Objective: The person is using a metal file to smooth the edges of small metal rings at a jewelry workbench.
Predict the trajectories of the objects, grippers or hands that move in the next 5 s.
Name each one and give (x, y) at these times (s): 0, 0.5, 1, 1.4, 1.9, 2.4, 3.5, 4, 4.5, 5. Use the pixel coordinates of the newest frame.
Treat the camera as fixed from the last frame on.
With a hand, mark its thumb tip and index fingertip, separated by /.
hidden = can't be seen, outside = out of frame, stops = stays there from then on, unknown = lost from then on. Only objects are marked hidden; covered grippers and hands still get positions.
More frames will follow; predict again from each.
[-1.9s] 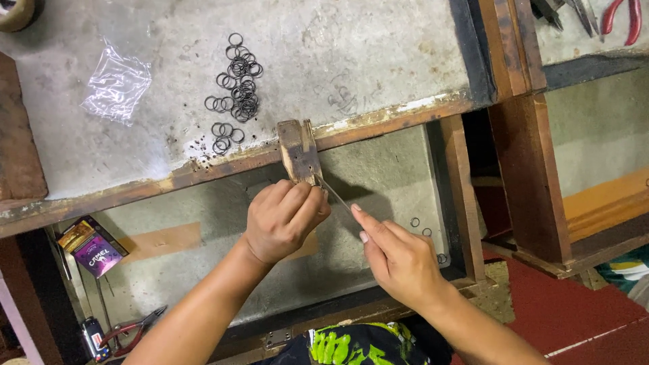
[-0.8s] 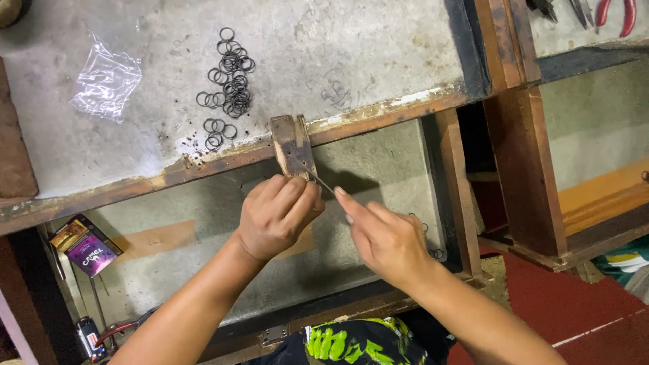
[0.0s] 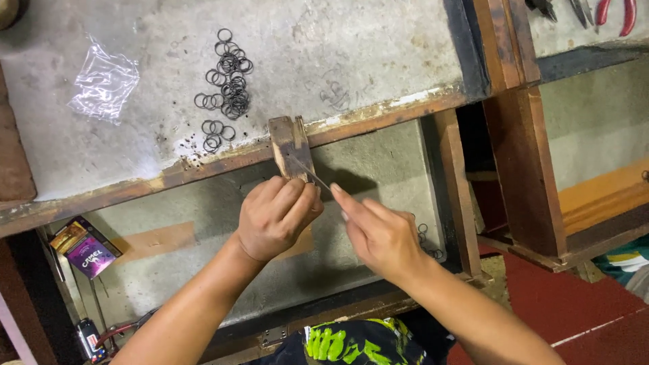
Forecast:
metal hand file: (315, 177) (341, 187) (333, 195) (330, 192) (327, 190) (327, 190) (305, 168) (305, 168) (306, 167) (314, 166)
right hand: (350, 213)/(329, 194) (375, 225)/(358, 205) (366, 227)/(347, 210) (361, 227)/(342, 208) (359, 227)/(341, 208) (356, 224)/(338, 203) (344, 204)/(323, 185) (342, 201)/(322, 184) (347, 203)/(329, 177) (345, 202)/(334, 178)

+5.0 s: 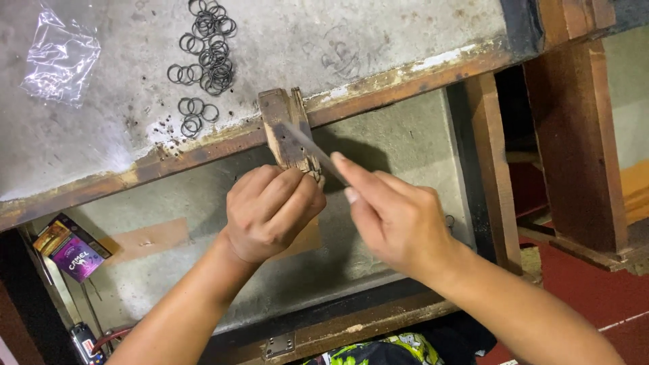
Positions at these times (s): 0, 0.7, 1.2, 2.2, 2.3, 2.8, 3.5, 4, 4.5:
metal hand file: (314, 149) (345, 192) (333, 179) (338, 179) (335, 179) (344, 182) (340, 184) stops
right hand: (354, 192)/(339, 162) (371, 231)/(359, 196) (364, 215)/(345, 186) (365, 213)/(346, 184) (362, 214)/(345, 183) (368, 219)/(354, 188) (367, 220)/(352, 190) (367, 220)/(351, 191) (364, 218)/(352, 184)

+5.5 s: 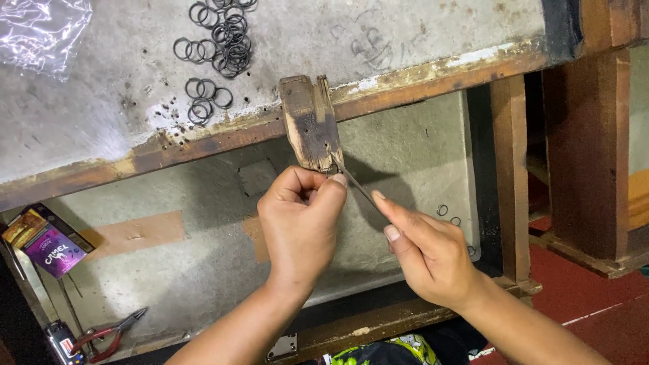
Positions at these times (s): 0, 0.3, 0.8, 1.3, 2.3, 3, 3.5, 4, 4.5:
metal hand file: (362, 192) (349, 176) (359, 167) (362, 186) (355, 186) (355, 183) (372, 170) (364, 190) (352, 177)
right hand: (392, 231)/(381, 198) (386, 217)/(372, 189) (382, 222)/(378, 177) (390, 236)/(384, 197) (388, 224)/(379, 202) (392, 219)/(377, 196) (406, 215)/(389, 184) (391, 235)/(384, 203) (390, 214)/(374, 190)

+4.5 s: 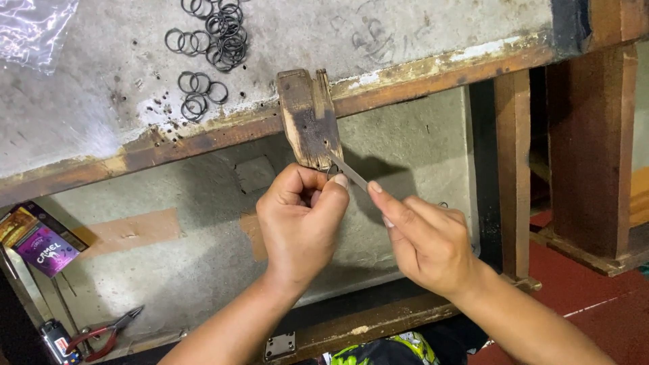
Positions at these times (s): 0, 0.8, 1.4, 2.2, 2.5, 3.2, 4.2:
metal hand file: (353, 175) (346, 173) (327, 153) (327, 155) (345, 173) (321, 142) (343, 171)
right hand: (392, 213)/(377, 188) (389, 207)/(362, 184) (380, 192)/(350, 168) (376, 192)/(350, 171) (389, 209)/(366, 186) (373, 187)/(342, 158) (387, 207)/(361, 185)

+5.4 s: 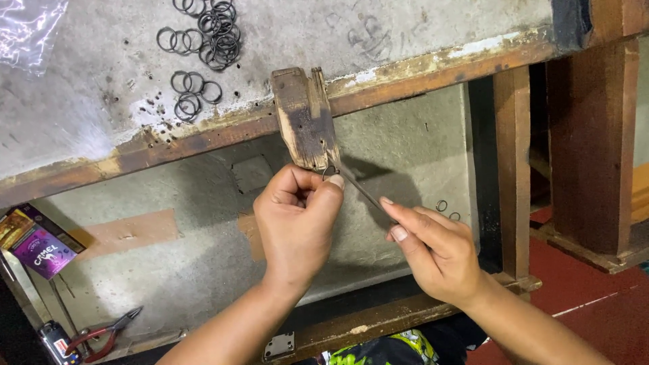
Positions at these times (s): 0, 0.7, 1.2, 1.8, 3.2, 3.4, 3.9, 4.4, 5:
metal hand file: (366, 194) (359, 187) (347, 175) (373, 181) (344, 148) (339, 146) (339, 158) (337, 157) (336, 147)
small dark metal ring: (331, 173) (331, 172) (330, 171) (367, 243) (335, 181) (337, 180) stops
left hand: (333, 181)/(326, 198) (332, 180)/(328, 190) (332, 179)/(327, 190) (366, 257)/(383, 223) (331, 188)/(333, 186) (329, 181)/(331, 195) (329, 182)/(336, 172) (334, 179)/(334, 168) (333, 179)/(335, 167)
right hand: (397, 231)/(385, 203) (391, 221)/(376, 196) (377, 207)/(361, 183) (381, 237)/(357, 220) (363, 187)/(354, 168) (347, 183)/(345, 178) (332, 175)/(332, 171) (351, 169)/(348, 159) (345, 170)/(342, 169)

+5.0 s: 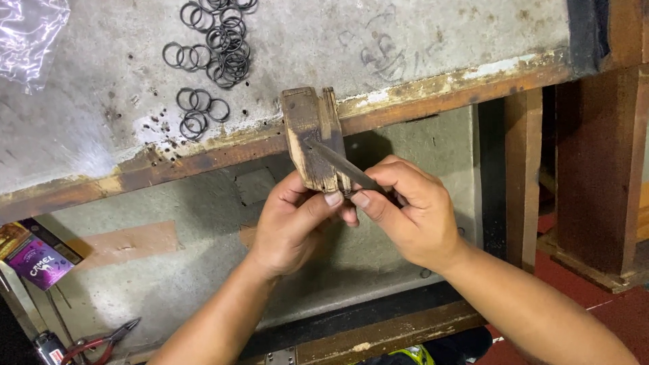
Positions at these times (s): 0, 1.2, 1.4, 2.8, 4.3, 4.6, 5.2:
metal hand file: (345, 166) (343, 185) (344, 188) (324, 187) (324, 190) (369, 180) (384, 257)
left hand: (340, 197)/(342, 184) (337, 195)/(342, 178) (336, 194)/(341, 180) (338, 192)/(347, 177) (337, 191)/(346, 174) (339, 192)/(344, 176) (362, 257)/(371, 250)
right hand: (354, 191)/(350, 190) (397, 181)/(399, 181) (400, 184)/(400, 180) (384, 178)/(385, 176) (378, 181)/(380, 180) (415, 172)/(412, 170) (389, 283)/(389, 263)

